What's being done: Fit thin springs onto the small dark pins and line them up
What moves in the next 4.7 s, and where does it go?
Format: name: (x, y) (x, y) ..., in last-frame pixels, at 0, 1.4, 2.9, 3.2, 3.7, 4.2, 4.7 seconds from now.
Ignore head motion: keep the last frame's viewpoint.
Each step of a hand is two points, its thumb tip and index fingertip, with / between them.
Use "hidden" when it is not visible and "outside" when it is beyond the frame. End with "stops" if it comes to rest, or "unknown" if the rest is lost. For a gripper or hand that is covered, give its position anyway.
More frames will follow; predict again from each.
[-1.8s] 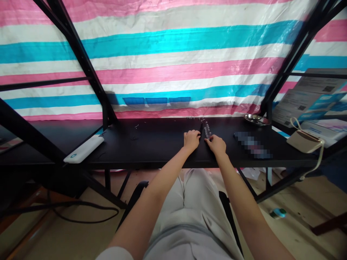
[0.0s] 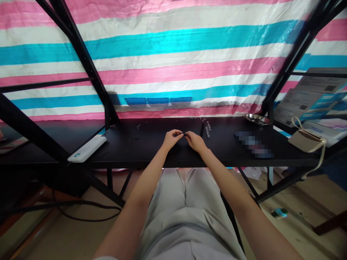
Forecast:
small dark pin: (181, 134) (151, 129) stops
small dark pin: hidden hidden (192, 132) (176, 132) stops
thin metal spring: (184, 134) (151, 127) stops
thin metal spring: hidden hidden (208, 134) (208, 134) (190, 134) (183, 132) (183, 133)
left hand: (183, 135)/(183, 134) (155, 133)/(152, 132) (191, 133)/(191, 132) (175, 132)/(176, 131) (173, 133)/(174, 134) (173, 133)/(173, 133) (176, 134)/(176, 134)
right hand: (186, 137)/(184, 134) (185, 136)/(188, 141) (208, 137)/(210, 137) (207, 137)/(209, 137) (193, 138)/(193, 138) (187, 136)/(187, 136) (187, 136)/(188, 136)

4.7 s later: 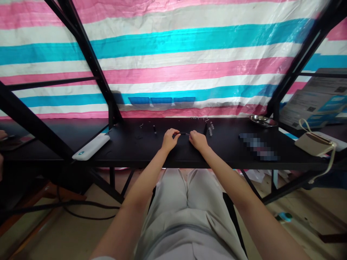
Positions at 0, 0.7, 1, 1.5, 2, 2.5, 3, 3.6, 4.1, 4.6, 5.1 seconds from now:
small dark pin: (181, 134) (182, 136) (182, 136) (181, 136) (163, 131) (159, 130) stops
thin metal spring: (186, 134) (185, 136) (185, 136) (182, 136) (163, 129) (158, 128) stops
left hand: (179, 134)/(179, 134) (182, 137)/(181, 136) (183, 137)/(182, 136) (183, 138)/(181, 140) (165, 132)/(163, 132) (161, 132)/(159, 133) (160, 131)/(159, 132) (161, 131)/(159, 133) (166, 132)/(163, 134) (202, 137)/(205, 127) (201, 134)/(200, 133)
right hand: (190, 136)/(191, 137) (187, 137)/(188, 139) (187, 138)/(188, 139) (184, 141)/(184, 139) (185, 140)/(182, 137) (185, 140)/(182, 138) (185, 139)/(183, 138) (186, 139)/(184, 137) (209, 126)/(207, 127) (215, 135)/(215, 133) (211, 135)/(213, 135)

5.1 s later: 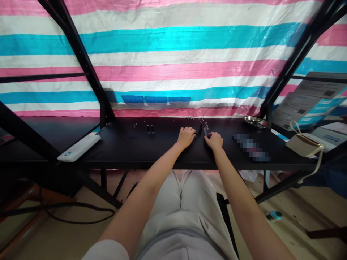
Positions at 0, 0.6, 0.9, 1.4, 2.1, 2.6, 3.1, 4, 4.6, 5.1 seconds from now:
small dark pin: (196, 134) (180, 132) (181, 134) (179, 134) (178, 133) (179, 133) (180, 134) stops
thin metal spring: (206, 134) (206, 132) (205, 132) (195, 132) (184, 134) stops
left hand: (195, 135)/(195, 134) (179, 134)/(179, 133) (179, 134)/(178, 135) (177, 134)/(177, 135) (175, 133)/(176, 134) (177, 133)/(177, 133) (179, 135)/(179, 134) stops
right hand: (205, 136)/(208, 136) (204, 136)/(206, 136) (204, 136)/(206, 136) (197, 136)/(198, 137) (189, 137)/(189, 138) (189, 137)/(189, 138) (187, 136)/(187, 137) stops

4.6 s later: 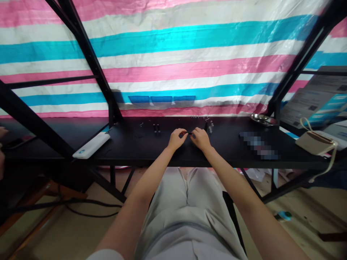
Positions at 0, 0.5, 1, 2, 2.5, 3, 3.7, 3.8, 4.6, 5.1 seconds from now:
small dark pin: (187, 133) (187, 133) (186, 132) (163, 128) stops
small dark pin: hidden hidden hidden hidden hidden hidden hidden hidden (205, 126) (189, 130)
thin metal spring: (190, 133) (190, 133) (187, 132) (163, 126) stops
left hand: (187, 134)/(187, 133) (187, 134)/(187, 133) (188, 134)/(187, 134) (165, 129)/(163, 131) (165, 129)/(162, 131) (164, 130)/(162, 132) (182, 134)/(180, 134) (190, 136)/(190, 132) (204, 132)/(206, 128) (189, 132)/(189, 131)
right hand: (192, 135)/(192, 136) (191, 135)/(191, 136) (189, 134)/(189, 135) (187, 137)/(187, 138) (206, 127)/(204, 125) (214, 133)/(215, 130) (209, 132)/(213, 132) stops

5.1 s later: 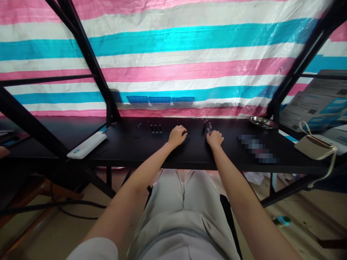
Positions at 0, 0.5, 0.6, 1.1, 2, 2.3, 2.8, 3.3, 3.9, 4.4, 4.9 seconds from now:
thin metal spring: (209, 131) (208, 131) (208, 131) (194, 132) (191, 135) (190, 135) (189, 135) (189, 136) (189, 136) (187, 136) (186, 138)
left hand: (187, 133)/(187, 133) (179, 134)/(179, 134) (180, 134)/(180, 134) (182, 134)/(181, 133) (184, 136)/(185, 134) (186, 137)/(186, 135) (186, 137)/(185, 135) (186, 138)/(186, 136) (186, 137)/(186, 134) (188, 138)/(186, 140) (186, 139)/(184, 141)
right hand: (209, 134)/(210, 134) (209, 134)/(210, 135) (209, 134)/(210, 135) (198, 134)/(199, 134) (196, 136)/(196, 136) (193, 135)/(194, 137) (192, 137)/(192, 138) (192, 137)/(192, 139) (190, 138)/(191, 139) (188, 139)/(189, 140) (187, 141)/(188, 141)

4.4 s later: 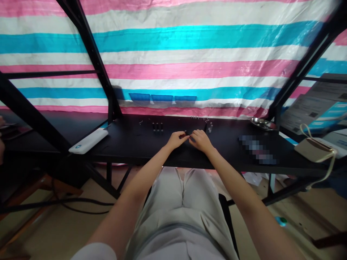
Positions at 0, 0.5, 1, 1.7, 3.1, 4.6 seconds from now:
small dark pin: (187, 134) (186, 136) (172, 131) (167, 128) stops
small dark pin: hidden hidden hidden hidden (205, 129) (186, 132)
thin metal spring: (188, 134) (187, 136) (172, 129) (167, 126) stops
thin metal spring: hidden hidden hidden hidden (209, 130) (193, 131)
left hand: (189, 137)/(188, 138) (188, 138)/(185, 140) (173, 133)/(172, 134) (168, 131)/(167, 131) (195, 138)/(200, 129) (183, 132)/(184, 131)
right hand: (190, 138)/(191, 139) (189, 140)/(189, 140) (189, 139)/(190, 140) (190, 138)/(190, 140) (208, 132)/(211, 132) (196, 133)/(196, 135)

